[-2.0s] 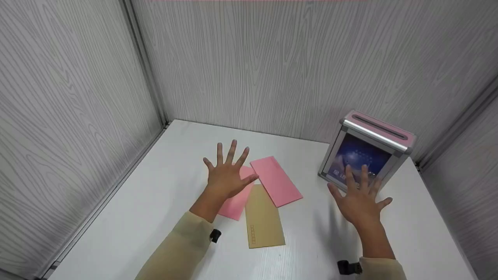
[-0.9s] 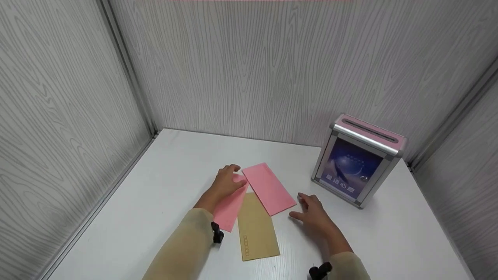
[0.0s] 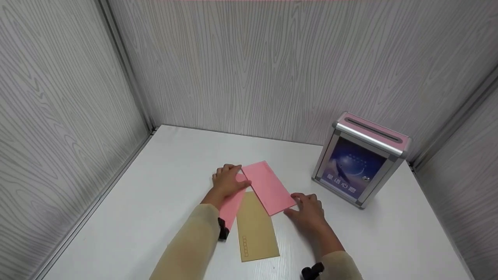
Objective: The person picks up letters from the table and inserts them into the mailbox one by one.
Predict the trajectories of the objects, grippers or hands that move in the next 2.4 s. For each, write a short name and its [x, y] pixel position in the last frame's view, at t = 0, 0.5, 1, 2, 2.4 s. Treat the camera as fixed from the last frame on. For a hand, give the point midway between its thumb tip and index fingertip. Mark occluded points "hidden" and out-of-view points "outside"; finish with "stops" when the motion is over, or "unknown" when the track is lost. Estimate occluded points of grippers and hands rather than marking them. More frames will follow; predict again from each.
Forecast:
left hand: [243, 169] [242, 170] [242, 166] [239, 161] [241, 159]

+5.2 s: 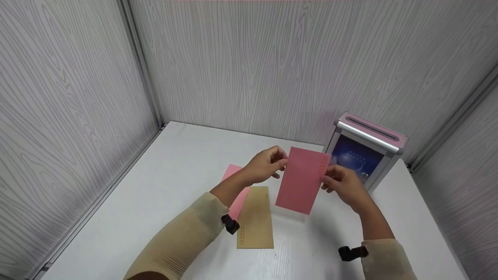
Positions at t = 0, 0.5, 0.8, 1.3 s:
pink envelope: [302, 180] [308, 176] [313, 171] [322, 163]
left hand: [284, 158] [289, 156] [291, 155] [300, 149]
right hand: [316, 173] [322, 171] [328, 167] [337, 165]

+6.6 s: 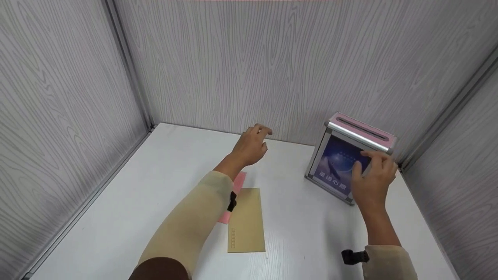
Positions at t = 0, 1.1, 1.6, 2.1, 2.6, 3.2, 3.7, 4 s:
pink envelope: [236, 189] [222, 195] [224, 196] [228, 198] [228, 198] [228, 200] [229, 200] [234, 193]

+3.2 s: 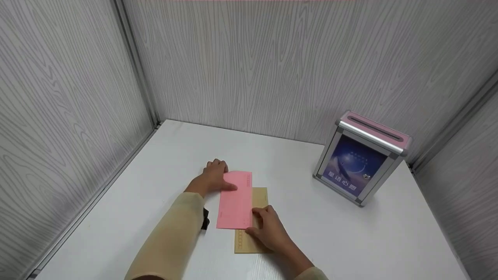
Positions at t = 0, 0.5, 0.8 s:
left hand: [229, 176] [225, 166] [226, 162]

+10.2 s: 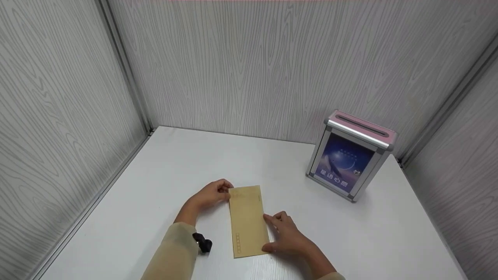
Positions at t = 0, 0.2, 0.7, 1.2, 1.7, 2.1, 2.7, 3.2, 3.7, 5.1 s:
brown envelope: [249, 221] [248, 219] [251, 214] [254, 208] [262, 206] [265, 203] [271, 199] [281, 192] [288, 184] hidden
left hand: [229, 188] [228, 187] [230, 179] [234, 172] [245, 169] [250, 167] [257, 165] [265, 161] [272, 153] unknown
right hand: [259, 226] [260, 225] [263, 230] [266, 232] [264, 229] [265, 225] [268, 221] [278, 213] [298, 186] unknown

